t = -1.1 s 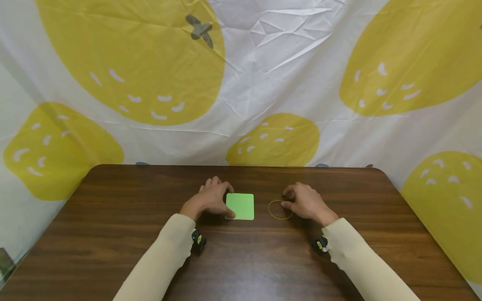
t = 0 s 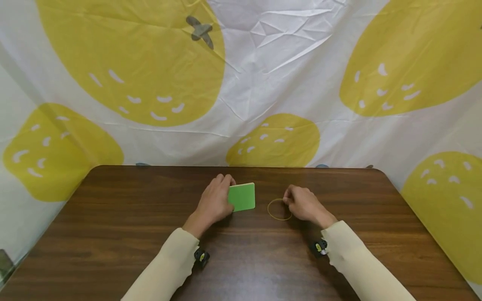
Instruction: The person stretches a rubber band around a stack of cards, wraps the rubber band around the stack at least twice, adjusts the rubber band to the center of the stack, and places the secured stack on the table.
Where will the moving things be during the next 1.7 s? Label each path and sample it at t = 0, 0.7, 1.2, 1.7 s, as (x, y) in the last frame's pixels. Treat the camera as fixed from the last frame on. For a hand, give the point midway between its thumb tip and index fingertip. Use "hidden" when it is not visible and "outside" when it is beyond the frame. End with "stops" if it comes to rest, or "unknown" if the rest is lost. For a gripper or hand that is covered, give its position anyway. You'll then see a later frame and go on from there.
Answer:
yellow rubber band: (280, 209) (283, 215) (282, 198) (296, 186)
right hand: (285, 197) (283, 210) (286, 192) (290, 176)

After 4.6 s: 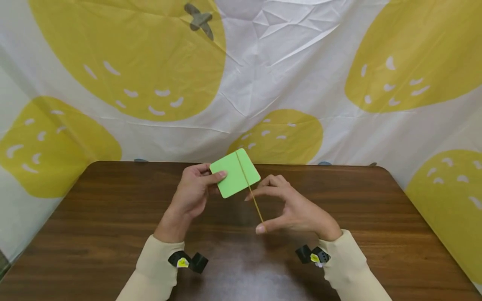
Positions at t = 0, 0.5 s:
stack of green cards: (235, 173) (219, 161)
left hand: (231, 170) (218, 161)
right hand: (253, 211) (257, 191)

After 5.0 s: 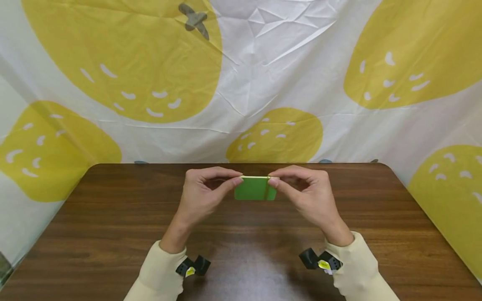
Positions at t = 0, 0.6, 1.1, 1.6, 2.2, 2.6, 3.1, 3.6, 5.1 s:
stack of green cards: (255, 188) (257, 188) (259, 190) (261, 192) (262, 191) (263, 192) (264, 193) (266, 196) (266, 198)
yellow rubber band: (267, 189) (268, 189) (269, 191) (270, 194) (270, 192) (270, 193) (272, 195) (272, 198) (270, 200)
left hand: (244, 178) (246, 178) (248, 179) (252, 181) (251, 180) (251, 180) (252, 181) stops
right hand: (272, 179) (273, 177) (270, 179) (265, 180) (269, 178) (270, 180) (269, 182) (264, 185) (265, 185)

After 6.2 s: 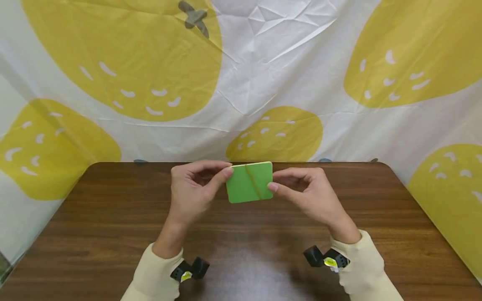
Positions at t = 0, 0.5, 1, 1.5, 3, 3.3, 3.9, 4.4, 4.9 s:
stack of green cards: (249, 182) (244, 174) (256, 157) (258, 153) (266, 162) (267, 163) (268, 163) stops
yellow rubber band: (253, 182) (248, 174) (261, 157) (262, 153) (267, 161) stops
left hand: (234, 168) (227, 161) (238, 169) (245, 176) (251, 181) (250, 181) (253, 183) stops
right hand: (271, 183) (266, 189) (274, 176) (274, 174) (269, 181) (267, 184) (266, 184) (263, 184) (261, 184)

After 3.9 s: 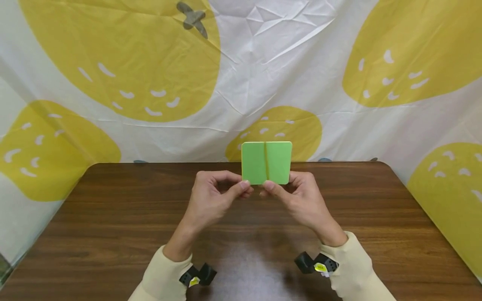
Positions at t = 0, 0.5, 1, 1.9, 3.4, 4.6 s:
stack of green cards: (267, 163) (268, 164) (269, 165) (259, 162) (248, 190) (244, 194)
yellow rubber band: (267, 162) (266, 163) (267, 164) (258, 162) (247, 190) (244, 194)
left hand: (252, 183) (253, 183) (253, 184) (246, 181) (238, 190) (238, 192)
right hand: (265, 183) (263, 184) (260, 184) (277, 169) (261, 189) (255, 192)

